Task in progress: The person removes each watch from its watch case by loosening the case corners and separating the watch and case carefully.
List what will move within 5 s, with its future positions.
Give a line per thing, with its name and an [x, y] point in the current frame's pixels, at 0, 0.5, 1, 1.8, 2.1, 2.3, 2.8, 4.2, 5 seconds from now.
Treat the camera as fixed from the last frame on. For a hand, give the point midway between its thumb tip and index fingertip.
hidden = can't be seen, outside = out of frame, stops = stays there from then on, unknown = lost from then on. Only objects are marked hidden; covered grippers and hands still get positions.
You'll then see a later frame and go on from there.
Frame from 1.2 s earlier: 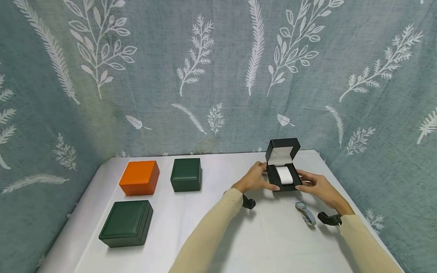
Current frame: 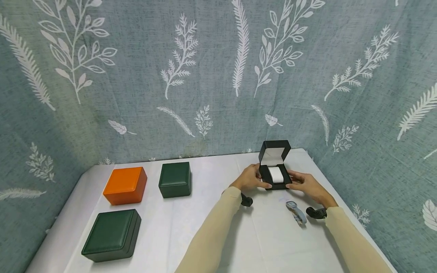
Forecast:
left hand: [259, 173] [258, 176] [249, 182] [240, 197] [234, 204] [232, 205] [220, 199] [104, 206] [84, 222]
right hand: [280, 177] [283, 176] [284, 178] [256, 194] [250, 202] [249, 204] [241, 205] [172, 220] [143, 243]

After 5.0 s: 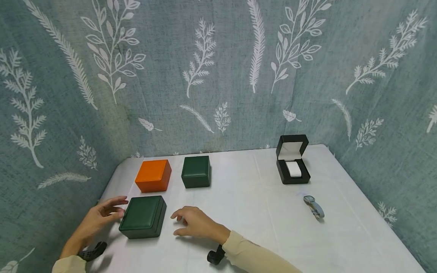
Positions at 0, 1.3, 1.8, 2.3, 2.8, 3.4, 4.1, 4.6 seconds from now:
large green watch box: [143, 217] [143, 217] [143, 217] [143, 218] [148, 213] [167, 210] [190, 207] [208, 206]
left hand: [120, 204] [123, 211] [123, 213] [124, 212] [129, 207] [148, 204] [173, 203] [191, 202]
right hand: [168, 225] [152, 227] [151, 226] [152, 228] [158, 222] [178, 215] [200, 214] [218, 215]

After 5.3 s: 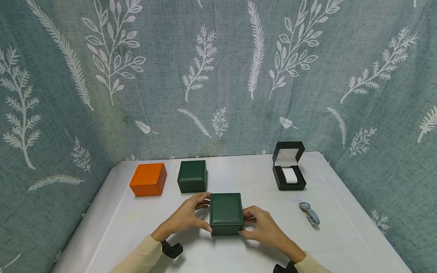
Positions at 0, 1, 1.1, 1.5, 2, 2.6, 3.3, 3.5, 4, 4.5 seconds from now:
large green watch box: [226, 214] [237, 217] stops
left hand: [209, 210] [218, 212] [218, 212] [217, 213] [218, 215] stops
right hand: [234, 222] [243, 225] [244, 225] [248, 212] [243, 212] [241, 213] [240, 211] [240, 208] [241, 203] [241, 197]

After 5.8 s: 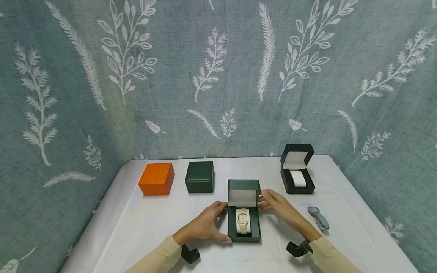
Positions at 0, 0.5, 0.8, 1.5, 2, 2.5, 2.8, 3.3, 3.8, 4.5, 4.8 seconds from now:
left hand: [224, 219] [225, 219] [225, 219] [225, 219] [223, 217] [223, 214] [228, 216] [232, 218] stops
right hand: [255, 192] [250, 208] [249, 213] [248, 216] stops

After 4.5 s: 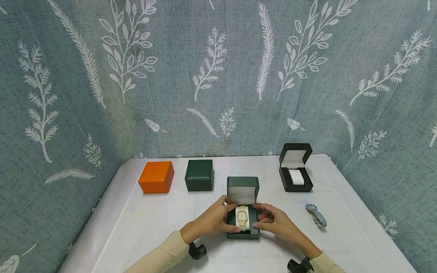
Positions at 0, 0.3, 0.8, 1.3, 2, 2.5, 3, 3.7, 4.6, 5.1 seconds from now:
gold wristwatch: [242, 217] [243, 218] [242, 218] [243, 219] [243, 213] [244, 213] [246, 214] [249, 214] [250, 213] [253, 213]

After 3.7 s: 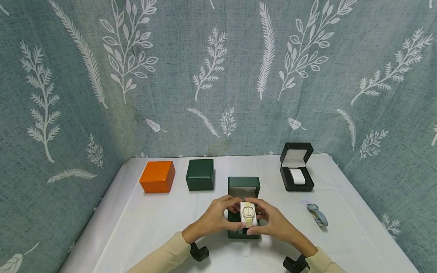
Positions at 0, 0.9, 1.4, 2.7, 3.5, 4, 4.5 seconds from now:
gold wristwatch: [249, 213] [251, 212] [254, 212] [276, 213] [286, 214] [289, 213] [291, 214]
right hand: [241, 212] [240, 211] [243, 211] [266, 212] [275, 212] [279, 211] [283, 211]

